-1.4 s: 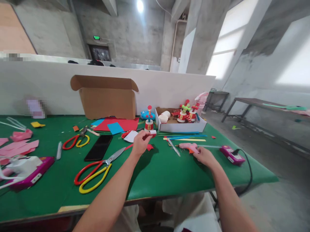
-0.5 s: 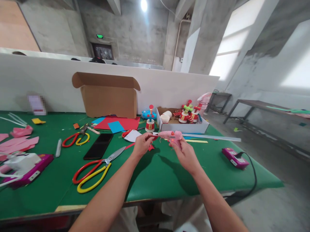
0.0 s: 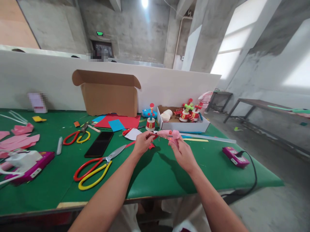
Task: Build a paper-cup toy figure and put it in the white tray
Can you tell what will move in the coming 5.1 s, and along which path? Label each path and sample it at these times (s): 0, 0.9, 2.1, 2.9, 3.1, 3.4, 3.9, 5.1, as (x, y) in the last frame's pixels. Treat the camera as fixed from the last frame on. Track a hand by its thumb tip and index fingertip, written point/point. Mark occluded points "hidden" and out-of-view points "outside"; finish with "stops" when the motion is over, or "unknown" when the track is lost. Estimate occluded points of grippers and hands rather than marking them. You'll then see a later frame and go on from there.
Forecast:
pink hot glue gun: (172, 134) (172, 134) (173, 134) (174, 134) (174, 134) (177, 133) (172, 133) (181, 139)
right hand: (171, 141)/(167, 136) (170, 141)/(168, 132) (171, 141)/(169, 133) (173, 141)/(171, 133) (173, 141)/(171, 134) (175, 139)/(173, 136) (170, 140)/(168, 135) (178, 146)/(178, 148)

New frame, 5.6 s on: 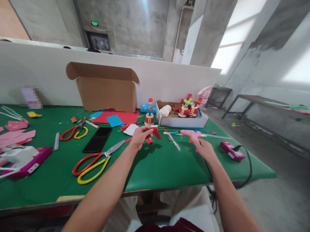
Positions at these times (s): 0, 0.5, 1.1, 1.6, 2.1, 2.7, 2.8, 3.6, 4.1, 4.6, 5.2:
pink hot glue gun: (192, 135) (189, 139) (193, 142) stops
right hand: (191, 139)/(194, 147) (184, 134)/(183, 136) (158, 132)/(157, 130) (156, 132)/(154, 130) (155, 133)/(154, 130) (155, 131)/(155, 131) stops

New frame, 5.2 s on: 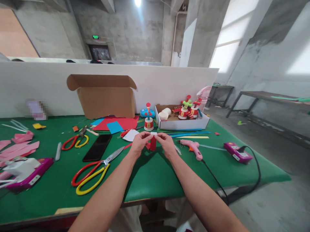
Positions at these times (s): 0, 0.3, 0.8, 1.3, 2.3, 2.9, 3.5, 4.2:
left hand: (154, 135)/(151, 135) (153, 134)/(151, 136) (155, 136)/(152, 136) (155, 136)/(150, 137) (153, 135)/(151, 136) (155, 138)/(155, 137) (155, 140)/(157, 139) (155, 139)/(154, 140)
right hand: (154, 136)/(155, 136) (154, 135)/(154, 136) (154, 136)/(155, 137) (154, 136)/(154, 137) (157, 132)/(156, 137) (159, 129)/(154, 135) (159, 135)/(157, 135) (155, 140)/(153, 135)

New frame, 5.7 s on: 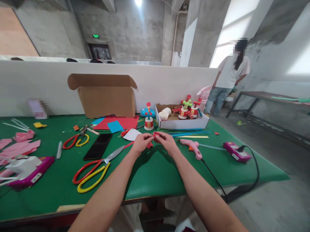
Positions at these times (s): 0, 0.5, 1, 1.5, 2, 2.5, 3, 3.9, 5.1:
pink hot glue gun: (192, 144) (192, 144) (192, 144) (192, 144) (193, 145) (195, 142) (176, 136) (167, 135) (166, 135)
right hand: (155, 136)/(153, 133) (154, 137)/(153, 133) (154, 137)/(153, 134) (154, 138)/(152, 134) (194, 145)/(194, 144) (194, 147)/(195, 147) (175, 141)/(174, 140) (166, 143)/(165, 136) (165, 143)/(163, 135)

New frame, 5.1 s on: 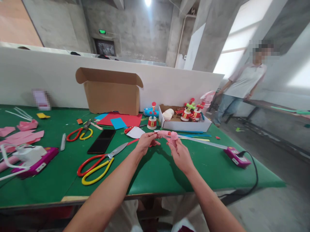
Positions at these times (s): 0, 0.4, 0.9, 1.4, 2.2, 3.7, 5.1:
pink hot glue gun: (171, 135) (172, 135) (172, 135) (173, 134) (175, 134) (171, 134) (183, 139)
right hand: (170, 143)/(167, 136) (170, 143)/(168, 134) (171, 142)/(169, 134) (173, 142)/(171, 134) (175, 142)/(173, 135) (171, 142)/(168, 135) (180, 146)/(179, 147)

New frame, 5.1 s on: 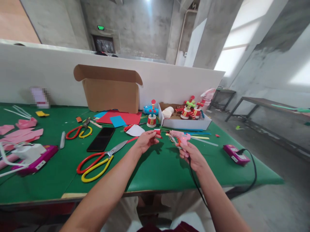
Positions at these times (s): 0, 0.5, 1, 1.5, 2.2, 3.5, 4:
pink hot glue gun: (182, 137) (200, 138) (194, 145) stops
right hand: (179, 144)/(179, 144) (197, 142)/(197, 146) (195, 142)/(197, 145) (158, 128)/(156, 132) (161, 129)/(160, 133) (160, 132)/(159, 131) (159, 134)/(155, 134)

